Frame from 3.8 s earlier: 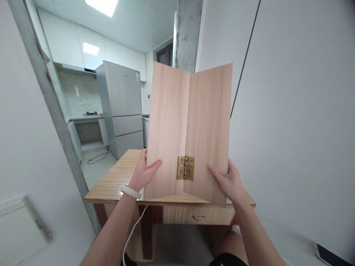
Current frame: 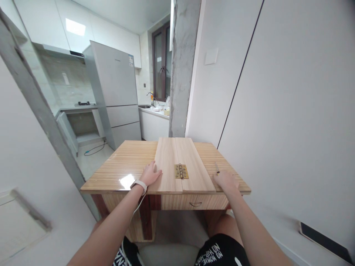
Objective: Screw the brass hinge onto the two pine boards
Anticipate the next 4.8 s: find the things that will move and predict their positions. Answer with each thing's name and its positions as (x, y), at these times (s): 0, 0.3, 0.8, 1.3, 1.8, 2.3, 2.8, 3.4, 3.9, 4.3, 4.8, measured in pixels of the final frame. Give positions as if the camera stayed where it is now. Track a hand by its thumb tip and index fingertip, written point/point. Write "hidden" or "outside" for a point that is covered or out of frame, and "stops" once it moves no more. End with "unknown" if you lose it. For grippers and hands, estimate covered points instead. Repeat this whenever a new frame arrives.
pine boards joined by brass hinge: (177, 159) (178, 159) (181, 160) (201, 163) (208, 165) (208, 165) (209, 166) (196, 164) (176, 160) (174, 160) (173, 161)
yellow and black screwdriver: (218, 171) (213, 169) (205, 171) (231, 175) (243, 176) (244, 175) (243, 172) (228, 171) (200, 168) (195, 170) (192, 171)
left hand: (161, 171)/(157, 162) (162, 173)/(160, 166) (167, 175)/(166, 169) (189, 179)/(188, 172) (202, 187)/(197, 176) (199, 184)/(195, 176) (198, 180)/(195, 175) (182, 175)/(178, 170) (159, 171)/(156, 167) (156, 173)/(154, 168) (158, 176)/(154, 170)
right hand: (217, 174)/(221, 174) (212, 171)/(215, 172) (205, 174)/(209, 175) (230, 177)/(233, 179) (241, 179)/(243, 183) (243, 178)/(246, 182) (241, 174)/(243, 179) (226, 172)/(227, 175) (199, 170)/(200, 174) (193, 172)/(196, 175) (191, 173)/(195, 175)

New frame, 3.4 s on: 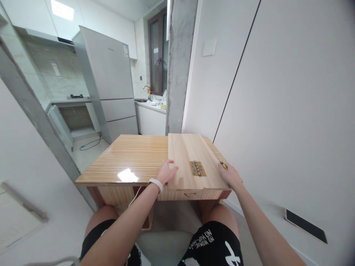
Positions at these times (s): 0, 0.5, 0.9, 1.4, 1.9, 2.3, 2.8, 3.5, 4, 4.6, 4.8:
pine boards joined by brass hinge: (191, 157) (172, 153) stops
yellow and black screwdriver: (222, 163) (195, 161) (190, 162) (187, 163) (187, 163) (183, 151) (173, 147) (171, 149) (167, 149) stops
left hand: (177, 167)/(173, 162) (154, 164)/(152, 160) (152, 165)/(149, 161) (153, 168)/(150, 163) (155, 167)/(151, 160) (160, 163)/(163, 158) stops
right hand: (220, 164)/(220, 167) (194, 162)/(195, 166) (188, 164)/(191, 167) (186, 165)/(190, 167) (186, 165)/(190, 166) (184, 152)/(187, 153) (172, 148)/(174, 148) (170, 149)/(172, 148) (164, 144)/(169, 145) (162, 146)/(164, 145) (163, 147)/(164, 146)

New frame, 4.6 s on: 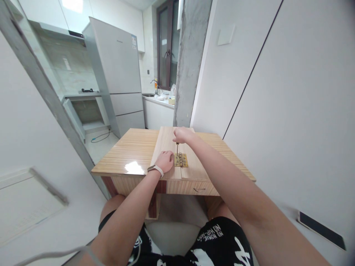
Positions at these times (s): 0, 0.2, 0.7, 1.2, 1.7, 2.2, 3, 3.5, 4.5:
left hand: (172, 158)/(174, 155) (172, 158)/(175, 155) (177, 151)/(172, 140) (180, 139)/(184, 131) (181, 138)/(186, 131) (181, 138)/(184, 132) (182, 138)/(185, 133) stops
right hand: (174, 141)/(176, 140) (175, 142)/(176, 141) (173, 137)/(175, 133) (184, 139)/(186, 142) (193, 156)/(190, 155) stops

